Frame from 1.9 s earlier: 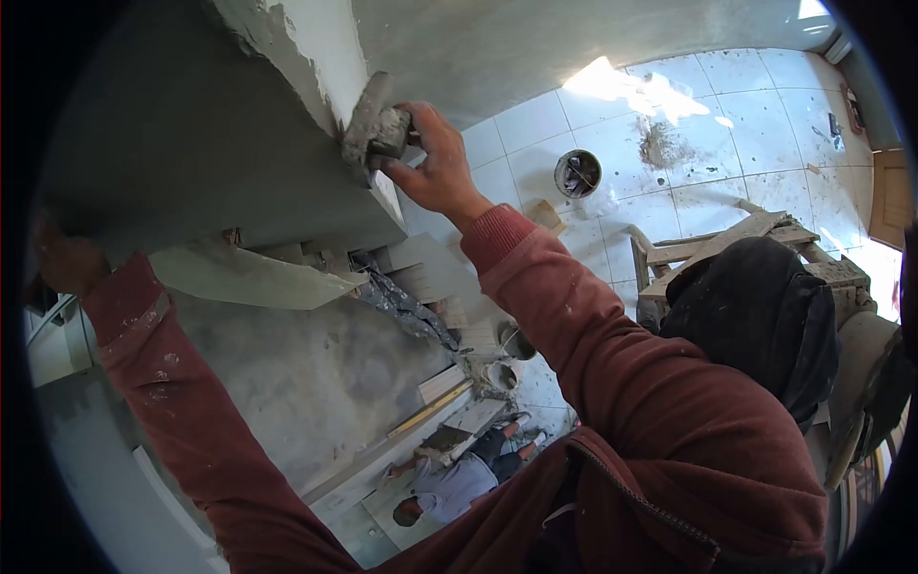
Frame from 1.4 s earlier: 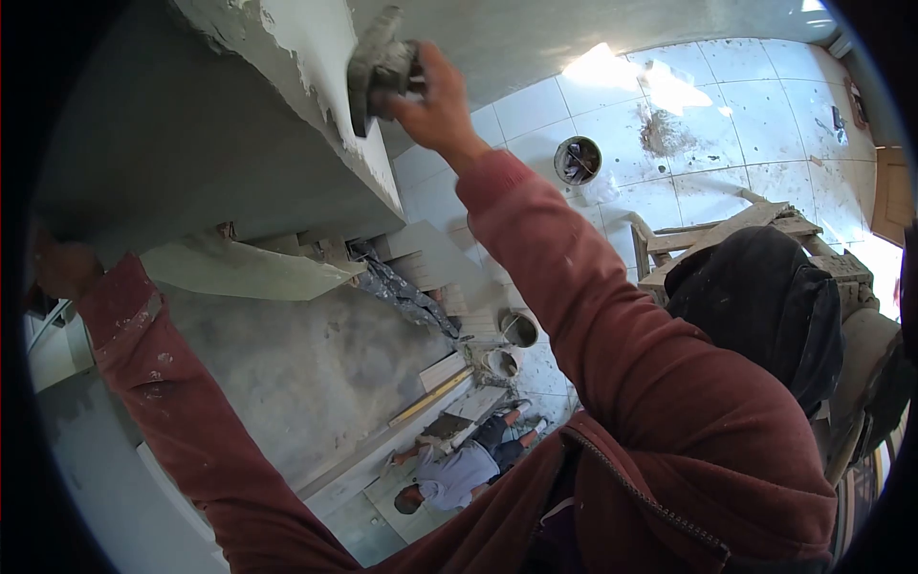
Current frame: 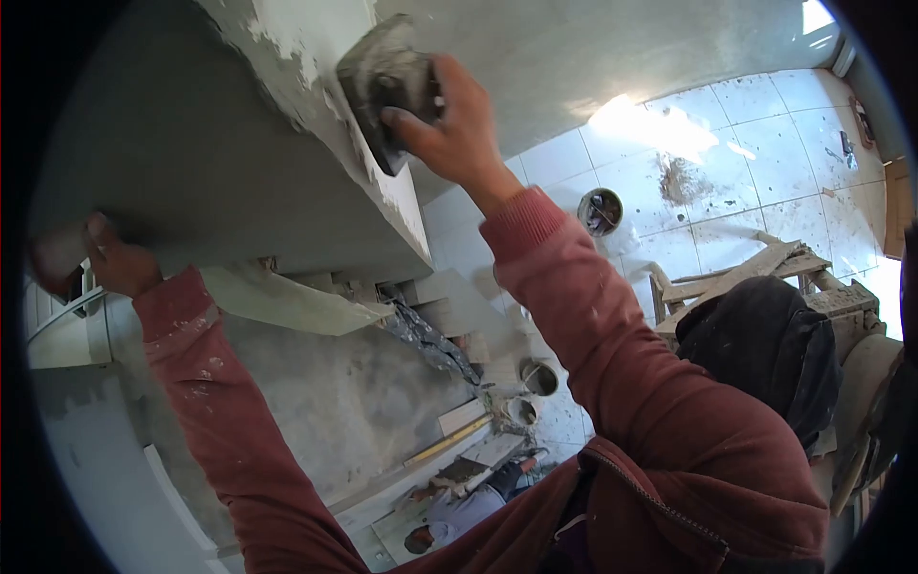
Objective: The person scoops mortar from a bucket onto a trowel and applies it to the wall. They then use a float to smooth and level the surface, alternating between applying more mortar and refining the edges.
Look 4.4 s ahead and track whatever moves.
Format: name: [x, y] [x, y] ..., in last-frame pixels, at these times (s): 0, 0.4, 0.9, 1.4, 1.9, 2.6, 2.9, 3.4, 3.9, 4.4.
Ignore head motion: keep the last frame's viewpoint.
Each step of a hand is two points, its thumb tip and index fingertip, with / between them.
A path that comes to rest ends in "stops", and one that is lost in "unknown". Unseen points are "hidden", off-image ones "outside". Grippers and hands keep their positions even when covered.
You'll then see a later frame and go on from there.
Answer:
mortar-covered plastering float: [387, 92] [354, 46] outside hidden hidden hidden outside outside hidden [314, 22]
left hand: [91, 219]/[97, 211] [96, 220]/[103, 214] [102, 226]/[103, 217] [96, 228]/[112, 218] [96, 222]/[115, 227] [94, 223]/[111, 210] stops
right hand: [389, 115]/[419, 71] [362, 71]/[398, 21] [357, 5]/outside unknown

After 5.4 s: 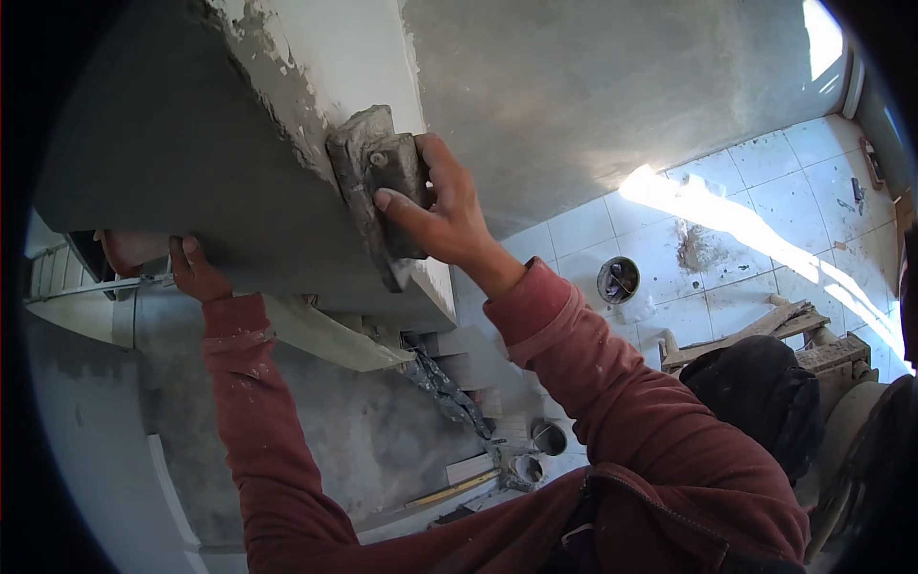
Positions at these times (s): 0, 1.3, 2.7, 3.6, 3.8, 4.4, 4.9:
mortar-covered plastering float: [376, 187] [457, 173] [340, 297] [392, 178] [386, 163] [415, 117] [360, 71]
reddish plastic water dipper: [136, 251] [147, 229] [176, 223] [175, 216] [169, 217] [162, 213] [156, 224]
left hand: [180, 237]/[190, 223] [188, 226]/[193, 219] [190, 229]/[199, 209] [196, 223]/[198, 205] [194, 225]/[198, 206] [192, 232]/[204, 209] [190, 238]/[206, 214]
right hand: [389, 192]/[409, 162] [458, 160]/[481, 127] [362, 312]/[338, 279] [387, 184]/[410, 129] [382, 158]/[397, 114] [416, 113]/[440, 69] [357, 70]/[397, 18]

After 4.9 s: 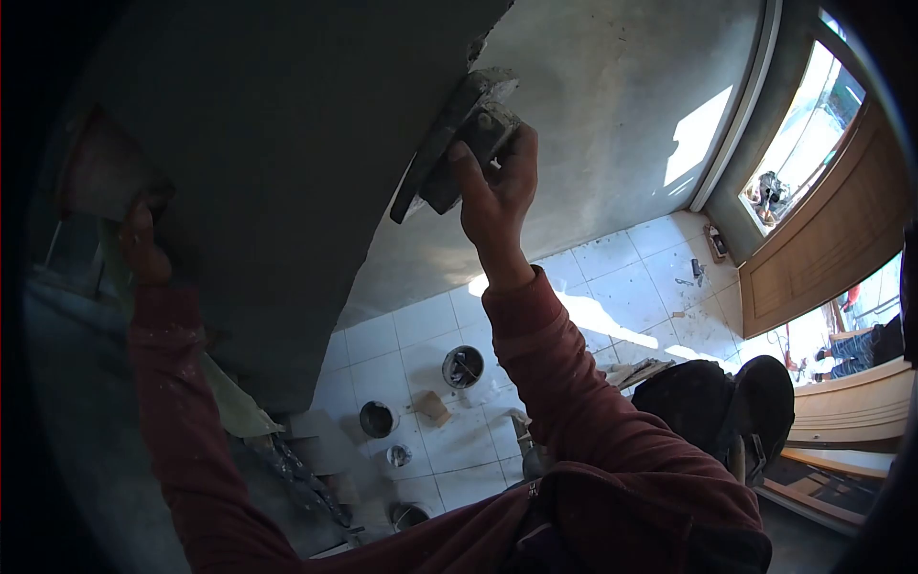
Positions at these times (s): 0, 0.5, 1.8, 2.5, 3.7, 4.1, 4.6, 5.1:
mortar-covered plastering float: [453, 143] [480, 134] [331, 279] [397, 310] [382, 223] [367, 249] [364, 256] [524, 99]
reddish plastic water dipper: [110, 172] [105, 176] [106, 178] [100, 177] [77, 176] [67, 182] [89, 181] [94, 185]
left hand: [141, 210]/[158, 195] [131, 214]/[150, 196] [132, 208]/[156, 194] [130, 206]/[149, 189] [103, 209]/[127, 180] [88, 219]/[111, 186] [109, 217]/[145, 179] [119, 209]/[148, 209]
right hand: [459, 143]/[489, 126] [487, 126]/[508, 115] [368, 312]/[348, 277] [401, 325]/[418, 290] [382, 246]/[407, 216] [367, 272]/[390, 240] [368, 270]/[388, 245] [548, 96]/[541, 66]

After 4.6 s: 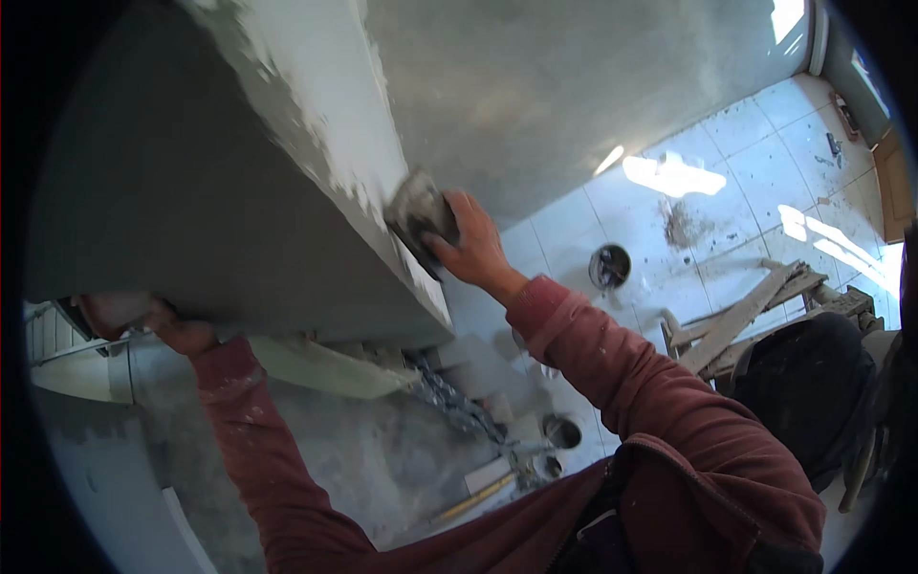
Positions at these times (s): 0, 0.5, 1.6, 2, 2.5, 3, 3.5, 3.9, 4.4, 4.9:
mortar-covered plastering float: [419, 218] outside hidden hidden outside outside outside outside outside [343, 29]
reddish plastic water dipper: [115, 313] [125, 305] [130, 286] [128, 287] [129, 292] [127, 298] [125, 302] stops
left hand: [146, 322]/[162, 266] [150, 310]/[183, 280] [162, 303]/[184, 272] [160, 307]/[184, 275] [161, 307]/[186, 277] [159, 303]/[183, 277] [161, 304]/[183, 283] [153, 308]/[184, 288] [161, 302]/[177, 272] [162, 303]/[181, 276]
right hand: [430, 233]/[444, 196] outside unknown

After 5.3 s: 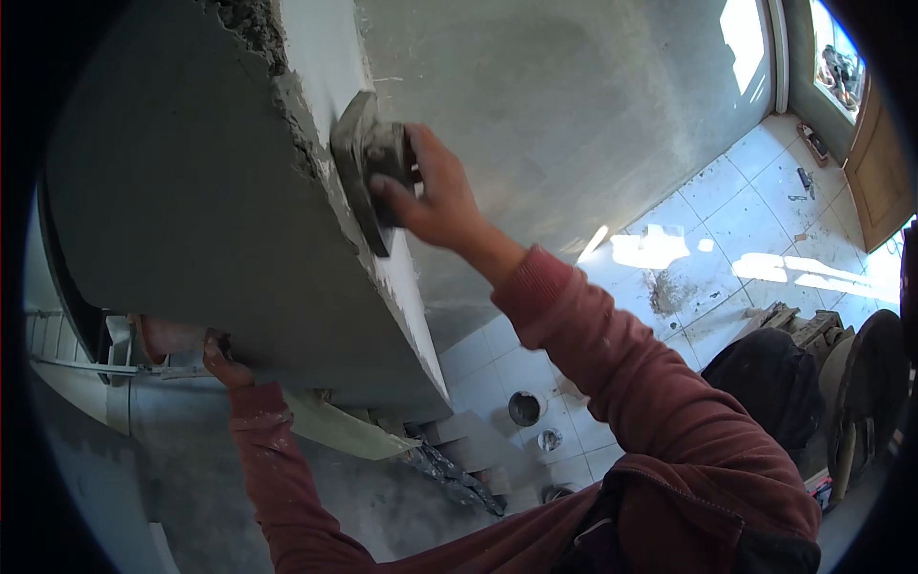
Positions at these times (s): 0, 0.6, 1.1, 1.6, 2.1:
mortar-covered plastering float: [369, 169] [405, 210] [398, 240] [372, 233] [392, 283]
left hand: [202, 345]/[227, 335] [203, 346]/[218, 317] [202, 342]/[220, 320] [199, 344]/[212, 312] [192, 346]/[207, 311]
right hand: [379, 188]/[397, 141] [413, 225]/[429, 174] [408, 256]/[419, 206] [393, 258]/[401, 204] [410, 300]/[413, 264]

